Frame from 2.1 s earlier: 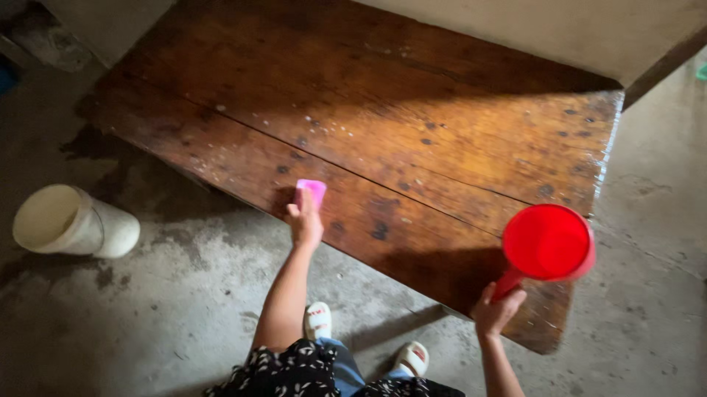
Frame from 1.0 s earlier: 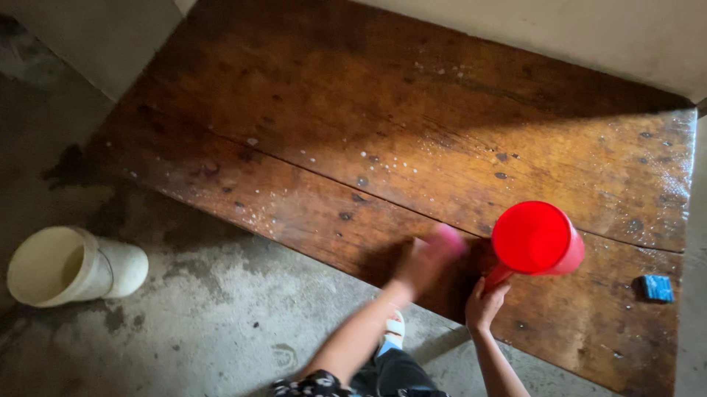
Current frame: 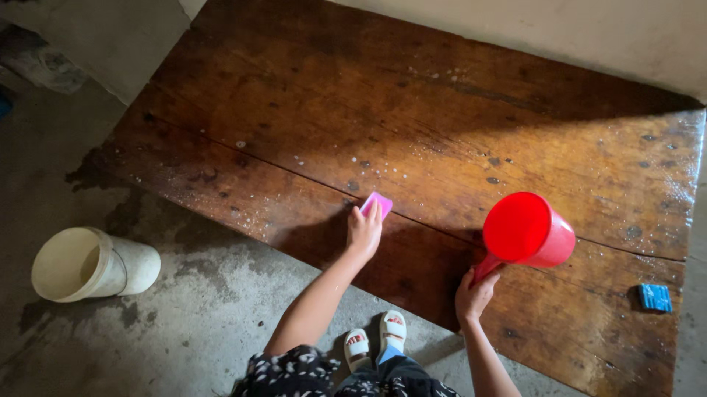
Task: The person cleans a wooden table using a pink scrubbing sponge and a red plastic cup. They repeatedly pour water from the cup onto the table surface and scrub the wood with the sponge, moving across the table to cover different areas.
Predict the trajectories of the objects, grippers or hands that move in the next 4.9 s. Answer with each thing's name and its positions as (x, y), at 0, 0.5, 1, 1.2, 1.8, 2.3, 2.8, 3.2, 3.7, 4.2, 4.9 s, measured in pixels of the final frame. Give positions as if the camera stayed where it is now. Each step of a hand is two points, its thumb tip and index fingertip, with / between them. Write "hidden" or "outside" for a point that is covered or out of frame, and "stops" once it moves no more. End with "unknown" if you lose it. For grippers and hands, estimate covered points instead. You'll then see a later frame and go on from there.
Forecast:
pink scrub brush: (376, 206) (379, 204) (380, 195) (361, 228) (364, 226) (363, 218) (364, 233) (366, 239) (348, 237) (372, 227) (375, 207)
left hand: (372, 221)/(375, 204) (376, 222)/(378, 202) (377, 200)/(386, 190) (358, 220)/(362, 218) (358, 219)/(374, 221) (359, 211)/(374, 212) (358, 227)/(373, 225) (361, 230)/(375, 228) (348, 235)/(346, 224) (366, 245)/(374, 227) (378, 216)/(374, 202)
right hand: (473, 270)/(502, 262) (473, 268)/(488, 267) stops

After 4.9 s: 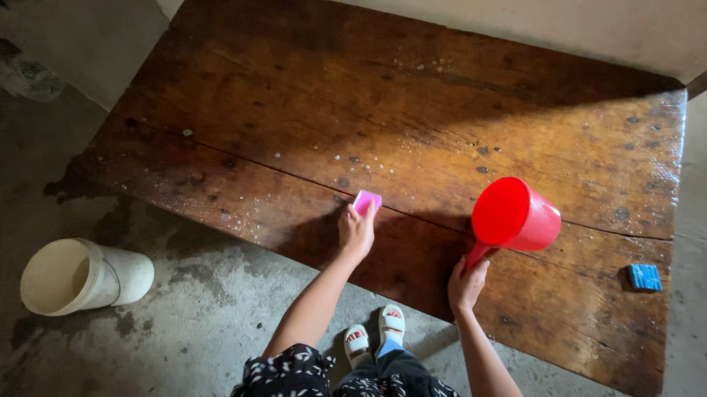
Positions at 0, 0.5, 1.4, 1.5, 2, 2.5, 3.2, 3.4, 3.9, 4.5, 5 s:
pink scrub brush: (367, 204) (361, 198) (331, 201) (325, 197) (342, 222) (388, 222) (298, 228) (310, 220) (371, 211) (362, 213) (339, 200)
red plastic cup with handle: (515, 215) (514, 217) (521, 207) (526, 207) (553, 214) stops
left hand: (370, 213)/(365, 199) (363, 206)/(361, 189) (338, 209)/(332, 194) (332, 206)/(325, 195) (355, 228)/(336, 206) (289, 212)/(287, 191) stops
right hand: (464, 260)/(475, 259) (463, 261)/(474, 261) (490, 256)/(485, 262) (504, 252)/(494, 266) (426, 258)/(430, 243) (372, 229)/(387, 216) (308, 231)/(323, 214) (305, 239)/(308, 214) (362, 217)/(372, 207) (351, 224)/(360, 206) (334, 209)/(340, 198)

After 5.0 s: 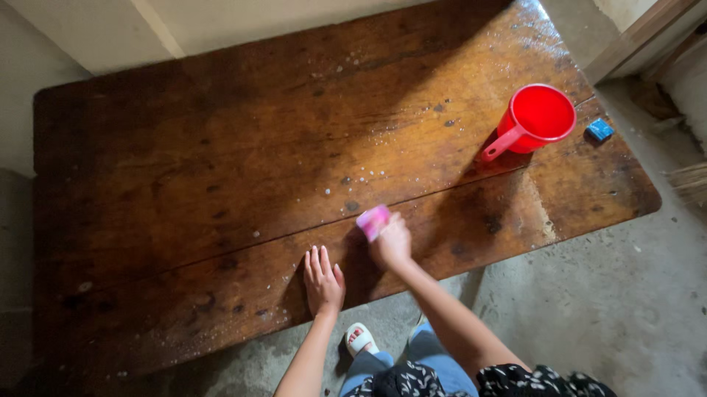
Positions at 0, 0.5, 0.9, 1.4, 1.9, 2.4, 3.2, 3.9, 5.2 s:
pink scrub brush: (373, 222) (352, 238) (397, 194) (415, 183) (401, 192) (407, 188) (352, 205) (341, 261) (422, 256)
left hand: (336, 265)/(322, 247) (334, 263)/(321, 245) (336, 266)/(322, 247) (334, 267)/(321, 249) (336, 266)/(323, 247) (335, 267)/(322, 248) (337, 267)/(320, 248) (289, 310)/(281, 290) (293, 358)/(292, 337)
right hand: (375, 232)/(372, 219) (355, 251)/(349, 232) (403, 201)/(402, 187) (418, 190)/(429, 185) (406, 197)/(416, 189) (407, 194)/(424, 183) (357, 203)/(369, 204) (354, 266)/(356, 259) (414, 262)/(421, 261)

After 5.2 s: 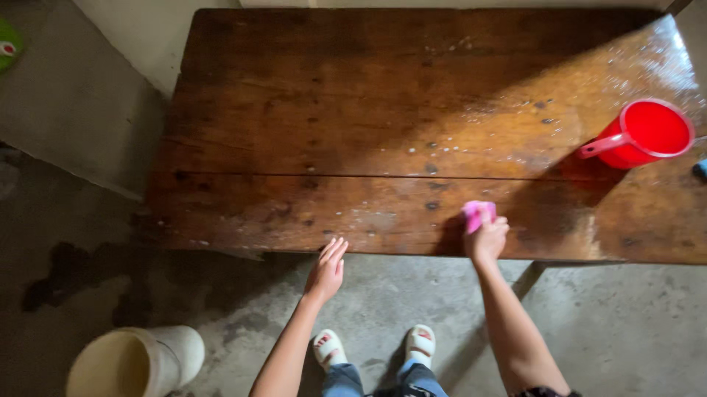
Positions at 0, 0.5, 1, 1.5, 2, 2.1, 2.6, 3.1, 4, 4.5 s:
pink scrub brush: (478, 215) (301, 222) (299, 214) (334, 211) (333, 205) (339, 222) (333, 210) (326, 192) (343, 236) (352, 215)
left hand: (338, 262)/(343, 244) (259, 249)/(263, 232) (256, 250)/(261, 236) (265, 253)/(270, 241) (266, 250)/(267, 235) (268, 248)/(267, 228) (273, 251)/(270, 225) stops
right hand: (468, 218)/(475, 220) (308, 231)/(305, 230) (308, 227)/(305, 210) (332, 227)/(332, 211) (332, 208)/(335, 203) (335, 223)/(338, 217) (326, 211)/(332, 208) (322, 195)/(325, 191) (352, 225)/(335, 225) (361, 203)/(345, 202)

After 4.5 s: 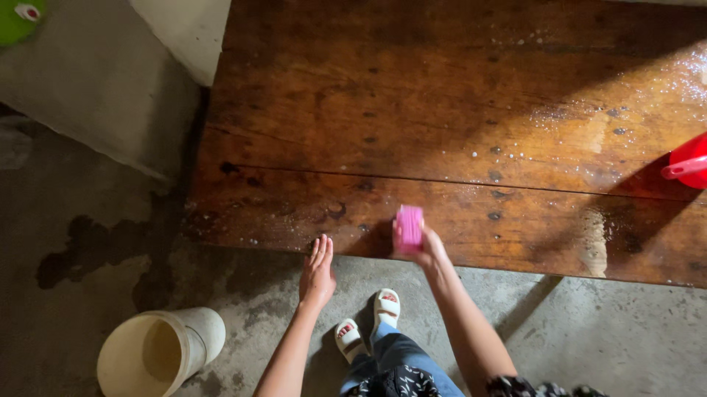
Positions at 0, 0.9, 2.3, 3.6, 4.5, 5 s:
pink scrub brush: (410, 228) (406, 235) (435, 223) (437, 225) stops
left hand: (329, 269)/(329, 239) (329, 268)/(327, 239) (378, 225)/(376, 227) (395, 212)/(384, 197) (392, 214)/(375, 193) (399, 218)/(380, 194)
right hand: (421, 216)/(402, 214) (418, 226)/(399, 225) (443, 213)/(432, 211) (448, 219)/(434, 215) stops

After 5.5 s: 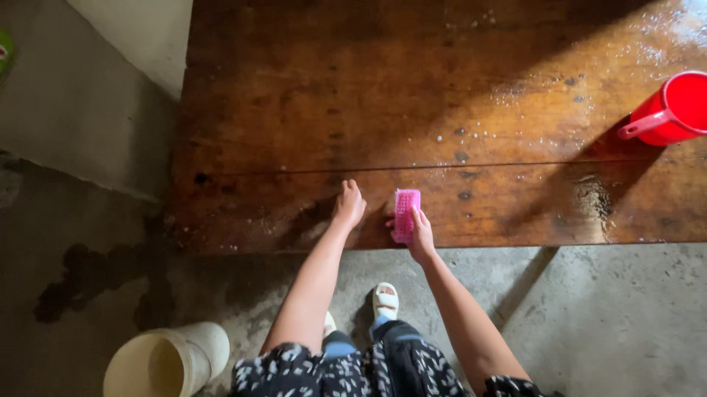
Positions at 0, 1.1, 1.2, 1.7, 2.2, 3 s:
pink scrub brush: (407, 216) (404, 212) (403, 213) (402, 213) (404, 214) (386, 228)
left hand: (360, 198)/(355, 190) (376, 218)/(376, 214) (367, 210)/(365, 210) (363, 204)/(361, 209) (339, 197)/(337, 195) (309, 227)/(307, 224)
right hand: (414, 207)/(401, 206) (411, 204)/(397, 205) (410, 205)/(398, 204) (408, 204)/(396, 204) (410, 204)/(397, 205) (393, 217)/(381, 222)

